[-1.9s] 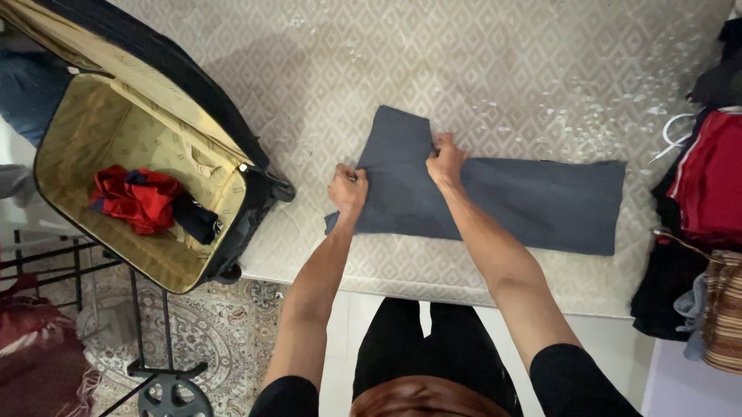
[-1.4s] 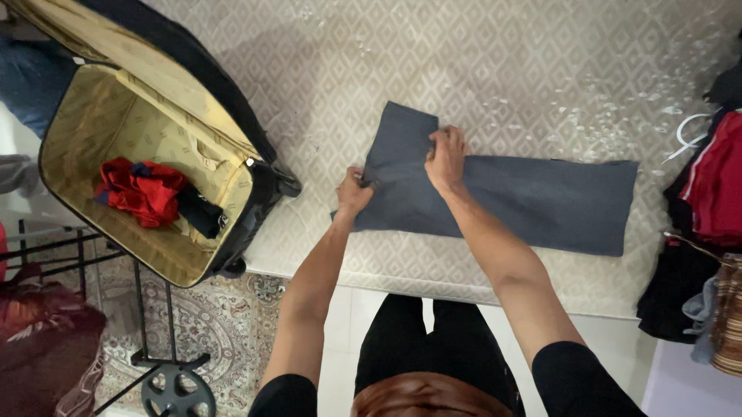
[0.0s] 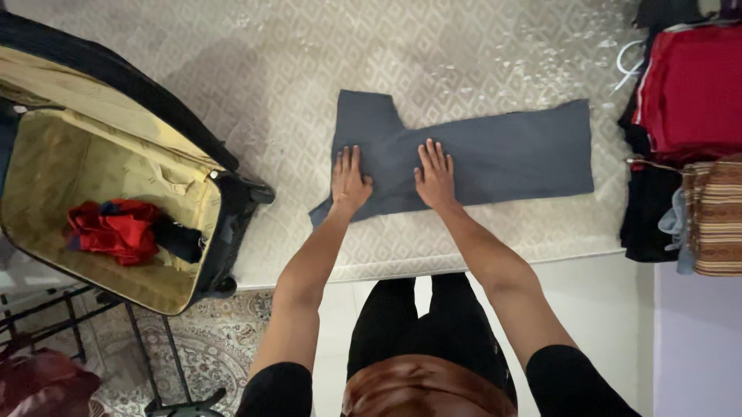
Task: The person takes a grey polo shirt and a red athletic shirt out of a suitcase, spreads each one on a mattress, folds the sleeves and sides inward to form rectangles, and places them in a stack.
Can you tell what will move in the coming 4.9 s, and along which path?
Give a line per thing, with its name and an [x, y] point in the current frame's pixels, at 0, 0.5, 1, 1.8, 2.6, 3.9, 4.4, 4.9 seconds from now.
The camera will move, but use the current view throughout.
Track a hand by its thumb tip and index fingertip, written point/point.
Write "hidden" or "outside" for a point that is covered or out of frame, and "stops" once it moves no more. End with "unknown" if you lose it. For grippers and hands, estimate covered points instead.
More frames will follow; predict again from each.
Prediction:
left hand: [366, 176]/[354, 143] [374, 197]/[377, 157] [412, 223]/[426, 181] [429, 220]/[432, 196] [404, 199]/[395, 180] [423, 160]/[408, 131] [387, 155]/[372, 136] [356, 135]/[340, 119]
right hand: [418, 169]/[422, 146] [498, 167]/[510, 144] [548, 198]/[565, 164] [533, 204]/[535, 198] [493, 185]/[498, 166] [546, 133]/[563, 103] [516, 139]/[525, 115] [407, 131]/[415, 109]

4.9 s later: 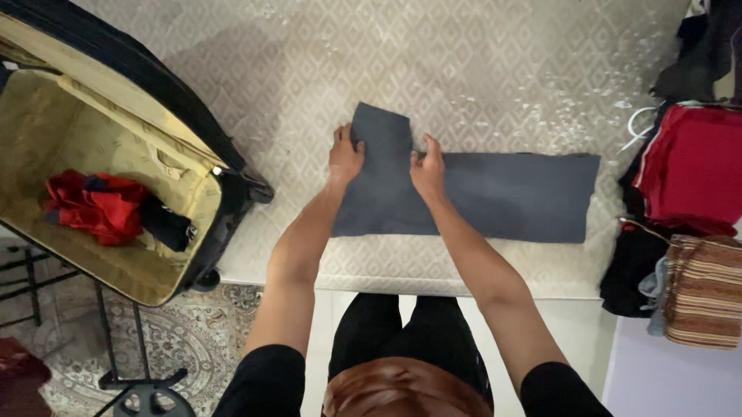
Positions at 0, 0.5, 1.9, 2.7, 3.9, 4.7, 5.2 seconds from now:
grey polo shirt: [464, 192] [460, 196] [456, 192] [460, 195] [481, 199] [472, 203] [452, 207]
left hand: [361, 144]/[347, 125] [360, 133]/[343, 113] [349, 192]/[354, 181] [359, 206]/[372, 168] [477, 231]/[471, 200] [463, 242]/[459, 215] [495, 211]/[487, 203]
right hand: [413, 152]/[426, 133] [404, 147]/[417, 130] [409, 159]/[407, 146] [401, 194]/[397, 170] [570, 242]/[604, 226] [564, 220]/[589, 204] [514, 238]/[525, 212]

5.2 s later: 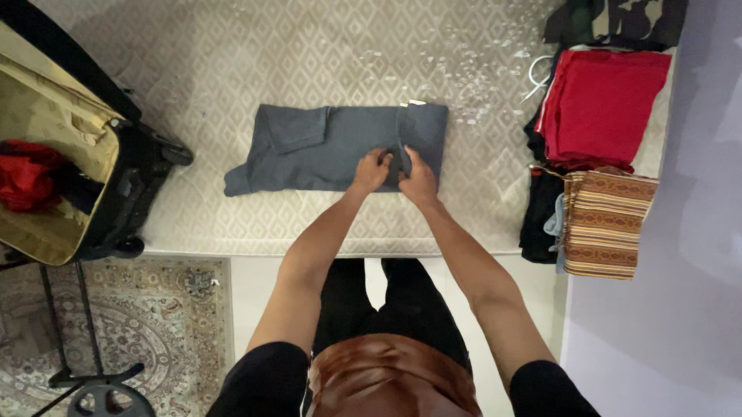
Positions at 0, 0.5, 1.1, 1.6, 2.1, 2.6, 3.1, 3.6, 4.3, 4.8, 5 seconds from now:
grey polo shirt: [345, 148] [343, 148] [333, 147] [318, 144] [310, 145] [311, 144] [309, 141] [279, 130] [271, 135] [277, 138] [277, 148]
left hand: [390, 154]/[386, 149] [409, 142]/[395, 135] [377, 131]/[372, 123] [353, 122]/[346, 124] [343, 117]/[331, 98] [342, 108]/[332, 96] [338, 122]/[333, 109] [273, 105]/[283, 105] [249, 130]/[246, 127] [252, 134]/[225, 126] [258, 146]/[240, 139]
right hand: [402, 174]/[407, 146] [400, 182]/[402, 155] [380, 188]/[376, 154] [353, 182]/[348, 152] [343, 183]/[331, 158] [360, 159]/[358, 138] [380, 148]/[401, 130] [272, 151]/[284, 118] [285, 124]/[281, 112] [300, 142]/[324, 135] [293, 154]/[318, 142]

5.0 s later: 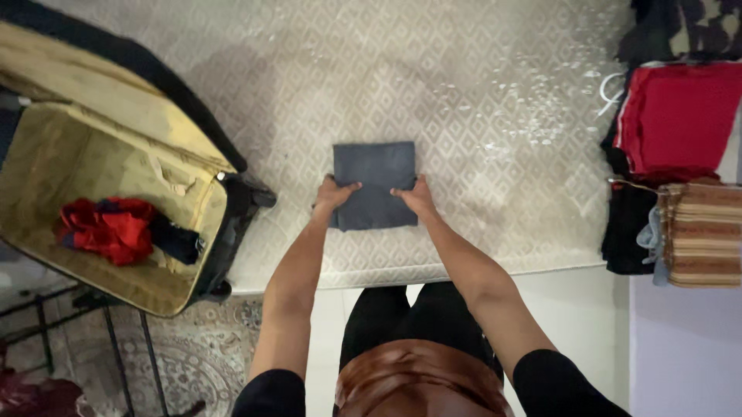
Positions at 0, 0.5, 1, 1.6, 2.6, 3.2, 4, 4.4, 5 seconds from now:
grey polo shirt: [373, 185] [404, 196] [490, 199] [583, 211] [700, 181] [703, 138] [719, 138] [680, 136] [685, 133]
left hand: [359, 185]/[335, 179] [385, 183]/[371, 178] [479, 185]/[467, 176] [573, 197]/[545, 183] [685, 154]/[671, 137] [667, 127]/[649, 104] [698, 143]/[719, 108] [674, 153]/[667, 120] [635, 163]/[619, 136]
right hand: [391, 190]/[410, 175] [430, 199]/[446, 179] [521, 219]/[532, 187] [624, 235]/[631, 195] outside outside outside [697, 126]/[708, 102] [694, 136]/[703, 112]

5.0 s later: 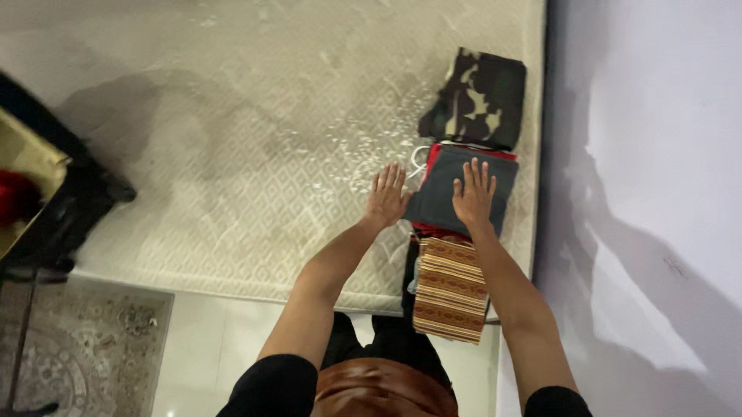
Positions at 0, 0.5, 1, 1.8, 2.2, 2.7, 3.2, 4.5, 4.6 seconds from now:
red athletic shirt with navy stripe: [15, 198] [15, 198] [15, 198] [15, 198] [15, 198] [15, 198] [15, 198] [18, 158] [17, 158]
left hand: [409, 193]/[401, 170] [324, 194]/[310, 175] [226, 210]/[217, 192] [145, 208]/[137, 194] [109, 187]/[102, 175] [66, 179]/[59, 168] [45, 173]/[38, 164] [40, 159]/[44, 155] [38, 152]/[47, 153]
right hand: [457, 180]/[466, 162] [370, 169]/[377, 149] [277, 177]/[284, 159] [188, 176]/[190, 157] [147, 160]/[148, 143] [90, 163]/[83, 145] [44, 155]/[34, 138] [56, 160]/[54, 139] [56, 160]/[55, 138]

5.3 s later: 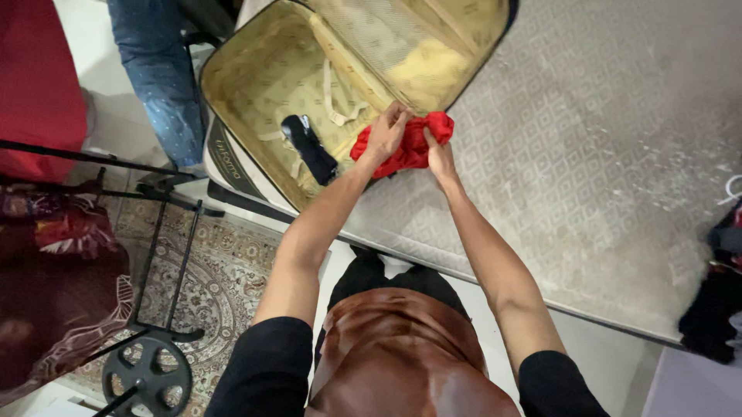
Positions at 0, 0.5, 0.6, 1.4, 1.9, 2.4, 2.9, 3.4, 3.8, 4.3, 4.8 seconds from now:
red athletic shirt with navy stripe: [406, 141] [428, 145] [433, 146] [560, 170] [616, 158] [626, 153] [601, 163] [583, 183] [599, 184] [654, 204] [657, 211]
left hand: [407, 112]/[407, 116] [432, 131]/[429, 126] [438, 132]/[436, 126] [529, 166]/[538, 137] [542, 139]/[558, 135] [554, 153]/[562, 150] [572, 116]/[574, 146] [598, 129]/[601, 149] [567, 157]/[602, 154] [602, 199]/[623, 190] [582, 189]/[579, 169]
right hand: [426, 130]/[422, 127] [473, 127]/[460, 124] [480, 128]/[467, 125] [637, 153]/[596, 140] [690, 161]/[678, 168] [714, 156]/[706, 150] [642, 162]/[626, 160] [604, 173]/[596, 177] [626, 168]/[613, 174] [709, 179]/[709, 182] outside

